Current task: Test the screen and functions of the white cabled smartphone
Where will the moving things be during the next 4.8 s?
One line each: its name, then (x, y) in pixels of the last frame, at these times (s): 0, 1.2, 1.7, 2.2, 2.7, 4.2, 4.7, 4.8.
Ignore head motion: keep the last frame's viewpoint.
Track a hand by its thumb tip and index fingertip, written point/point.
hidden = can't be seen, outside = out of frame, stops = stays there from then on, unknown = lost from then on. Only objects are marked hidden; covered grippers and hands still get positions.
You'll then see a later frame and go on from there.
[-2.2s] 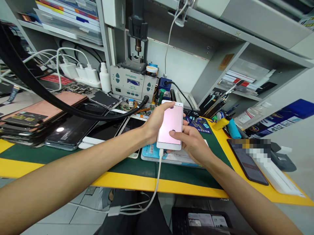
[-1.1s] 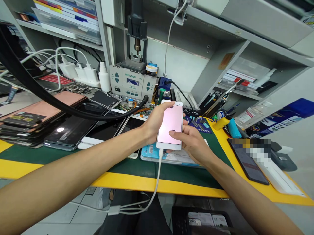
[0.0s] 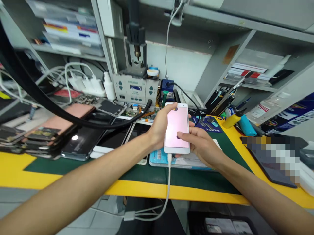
white smartphone with charging cable: (177, 128) (192, 121) (194, 129) (197, 131) (192, 127) (187, 121) stops
left hand: (177, 103)/(192, 116) (185, 104)/(206, 117) (190, 109)/(206, 119) (195, 111)/(206, 121) (190, 112)/(196, 118) (179, 101)/(195, 112) (185, 107)/(202, 115) (186, 108)/(204, 119)
right hand: (176, 133)/(174, 140) (193, 116)/(184, 123) (198, 111)/(188, 123) (189, 119)/(184, 126) (186, 123)/(186, 127) (198, 131)/(187, 118) (185, 136)/(184, 120) (182, 135)/(182, 120)

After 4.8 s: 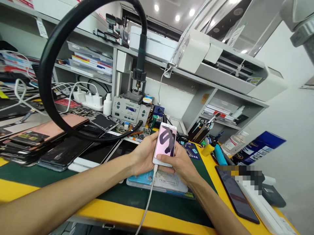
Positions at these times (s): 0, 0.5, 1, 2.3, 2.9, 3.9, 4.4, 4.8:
white smartphone with charging cable: (165, 144) (166, 146) (171, 156) (167, 147) (166, 146) (166, 149) (164, 148) (164, 147)
left hand: (166, 133)/(179, 144) (165, 134)/(178, 145) (169, 138)/(185, 152) (167, 133)/(180, 147) (164, 131)/(175, 144) stops
right hand: (159, 156)/(163, 143) (166, 143)/(164, 143) (172, 137)/(175, 136) (162, 148)/(167, 139) (164, 150)/(165, 138) (177, 137)/(167, 137) (166, 150)/(166, 141) (166, 154)/(165, 140)

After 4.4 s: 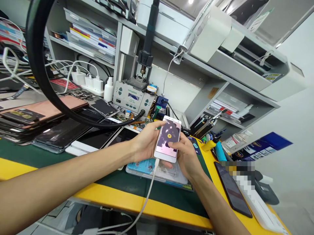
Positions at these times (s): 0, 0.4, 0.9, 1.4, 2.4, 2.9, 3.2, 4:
right hand: (170, 142)/(170, 132) (169, 145)/(169, 132) (164, 147)/(169, 130) (173, 145)/(171, 130) (169, 145)/(169, 133) (171, 150)/(169, 132) stops

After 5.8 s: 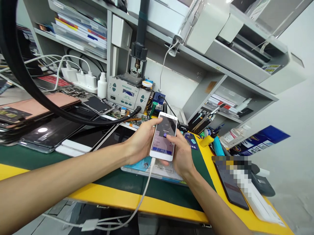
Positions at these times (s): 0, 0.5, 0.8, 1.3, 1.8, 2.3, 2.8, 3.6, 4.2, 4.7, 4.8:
left hand: (163, 120)/(177, 133) (163, 120)/(177, 133) (163, 120)/(178, 134) (163, 120)/(178, 133) (163, 120)/(178, 133) (164, 120)/(178, 132) (163, 121)/(178, 134) (164, 122)/(178, 133) (163, 121)/(178, 133) (167, 125)/(177, 132) (167, 125)/(177, 132)
right hand: (168, 134)/(166, 129) (169, 134)/(166, 129) (170, 134)/(166, 129) (170, 135)/(166, 127) (175, 129)/(168, 125) (175, 129)/(168, 124) (174, 129)/(168, 123) (171, 130)/(167, 126) stops

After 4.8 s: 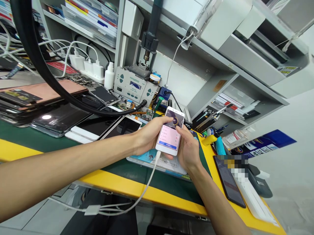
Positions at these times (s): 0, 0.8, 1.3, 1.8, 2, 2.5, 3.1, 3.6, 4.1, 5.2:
left hand: (175, 121)/(184, 129) (175, 121)/(184, 129) (173, 118)/(184, 128) (173, 117)/(184, 126) (172, 116)/(184, 127) (169, 114)/(181, 128) (170, 115)/(181, 127) (170, 115)/(181, 129) (171, 116)/(181, 129) (173, 119)/(180, 125)
right hand: (177, 126)/(173, 123) (174, 128)/(171, 122) (176, 127)/(172, 123) (178, 126)/(171, 121) (177, 127)/(170, 121) (174, 133)/(169, 121) (175, 129)/(169, 121) (173, 140)/(171, 124) (173, 140)/(171, 125) (174, 134)/(170, 122)

